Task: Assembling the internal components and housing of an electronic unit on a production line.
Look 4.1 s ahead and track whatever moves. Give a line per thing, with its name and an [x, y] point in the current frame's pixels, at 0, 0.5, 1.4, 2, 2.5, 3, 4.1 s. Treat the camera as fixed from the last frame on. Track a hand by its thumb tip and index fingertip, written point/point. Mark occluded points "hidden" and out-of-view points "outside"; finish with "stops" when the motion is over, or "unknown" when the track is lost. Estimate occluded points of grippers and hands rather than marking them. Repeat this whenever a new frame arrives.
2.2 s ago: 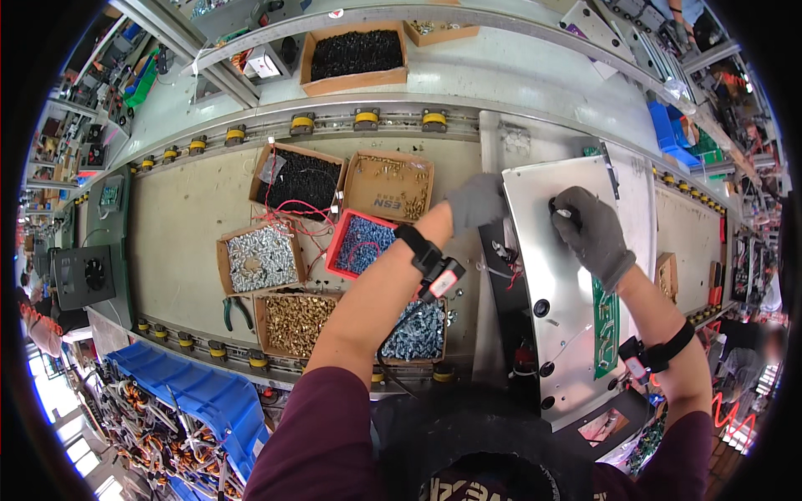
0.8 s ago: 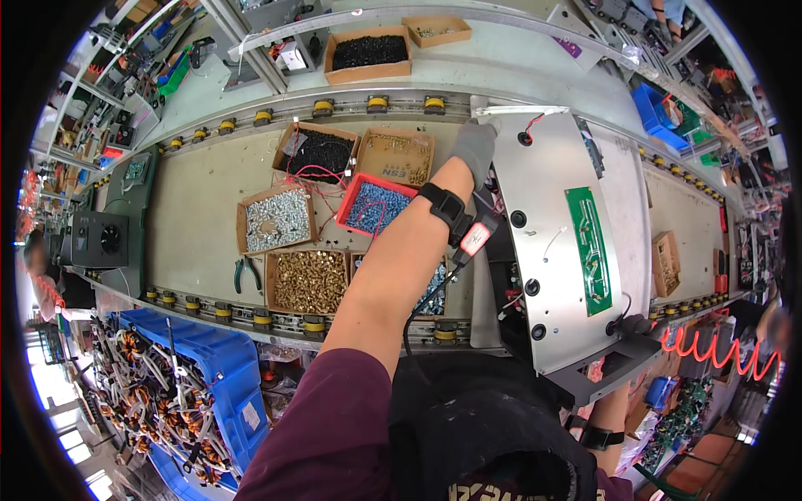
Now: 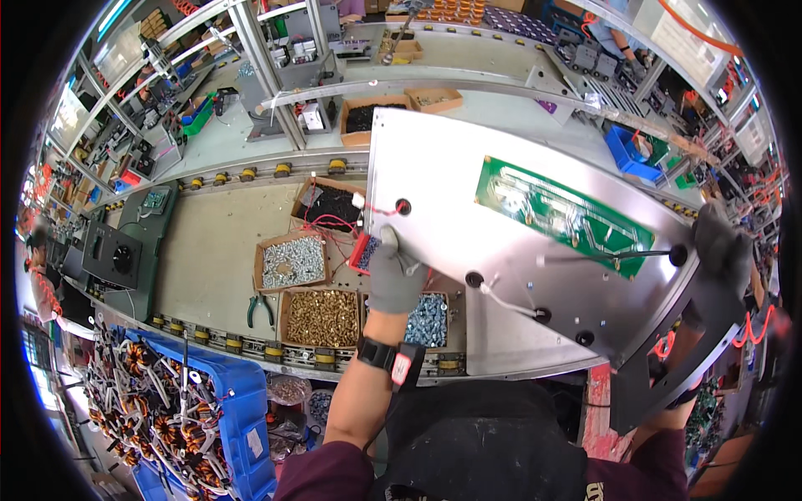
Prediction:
silver-topped unit with green circuit board: [539, 244] [578, 264] [677, 231] stops
light grey conveyor pallet: [520, 336] [520, 336] [616, 243] [628, 255] hidden hidden [649, 252]
dark green conveyor pallet: [145, 244] [145, 244] [145, 244] [145, 244] [145, 244] [142, 240] [250, 220]
dark metal chassis with fan: [110, 256] [110, 256] [110, 256] [110, 256] [110, 256] [110, 256] [201, 262]
small grey module with green circuit board: [154, 202] [154, 202] [154, 202] [154, 202] [154, 202] [154, 202] [271, 180]
left hand: [387, 232]/[404, 217] [476, 210]/[478, 201] [593, 195]/[584, 187] [406, 348]/[400, 337] [242, 257]/[242, 258] [170, 291]/[152, 293] [270, 299]/[269, 318]
right hand: [733, 254]/[711, 248] [652, 307]/[641, 311] [601, 330]/[615, 328] [616, 309]/[624, 292] [547, 265]/[554, 252] [467, 239]/[472, 229] [573, 270]/[574, 260]

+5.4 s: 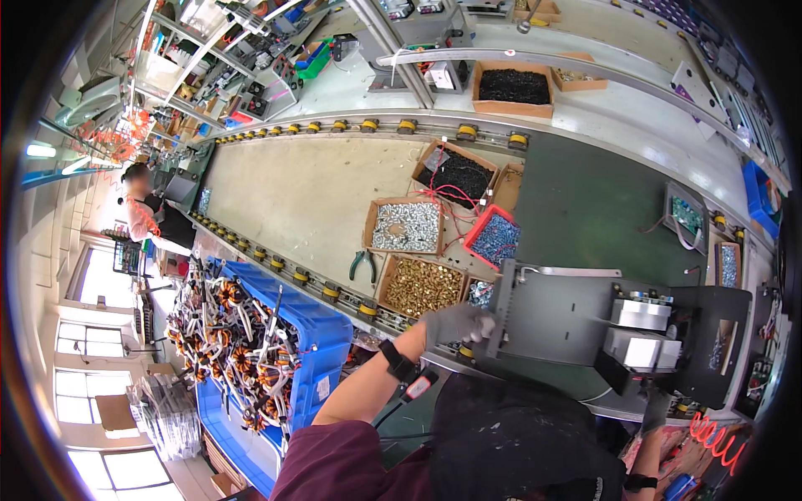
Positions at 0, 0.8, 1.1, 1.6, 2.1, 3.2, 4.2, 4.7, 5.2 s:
dark metal chassis with fan: [614, 328] [615, 329] [609, 308] [626, 344] [626, 344] hidden hidden hidden hidden
red and black wire with white connector: hidden [453, 182] [463, 181] [528, 290] [537, 296] hidden hidden hidden hidden
small silver metal fitting: hidden hidden [539, 153] [590, 224] [574, 241] hidden hidden hidden hidden
copper toroid coil with white leads: hidden hidden hidden hidden hidden hidden [233, 322] [185, 366] [154, 423]
left hand: [483, 326]/[490, 328] [487, 176]/[482, 177] [496, 205]/[504, 192] [526, 260]/[536, 244] [525, 241]/[533, 233] [423, 331]/[430, 315] [236, 322]/[229, 314] [172, 363]/[176, 352] [137, 430]/[139, 401]
right hand: [651, 384]/[658, 373] [653, 402]/[658, 393] [620, 294]/[628, 274] [595, 233]/[593, 210] [588, 251]/[571, 231] [620, 196]/[609, 184] [475, 181]/[474, 187] [427, 179]/[428, 187] [391, 195]/[386, 199]

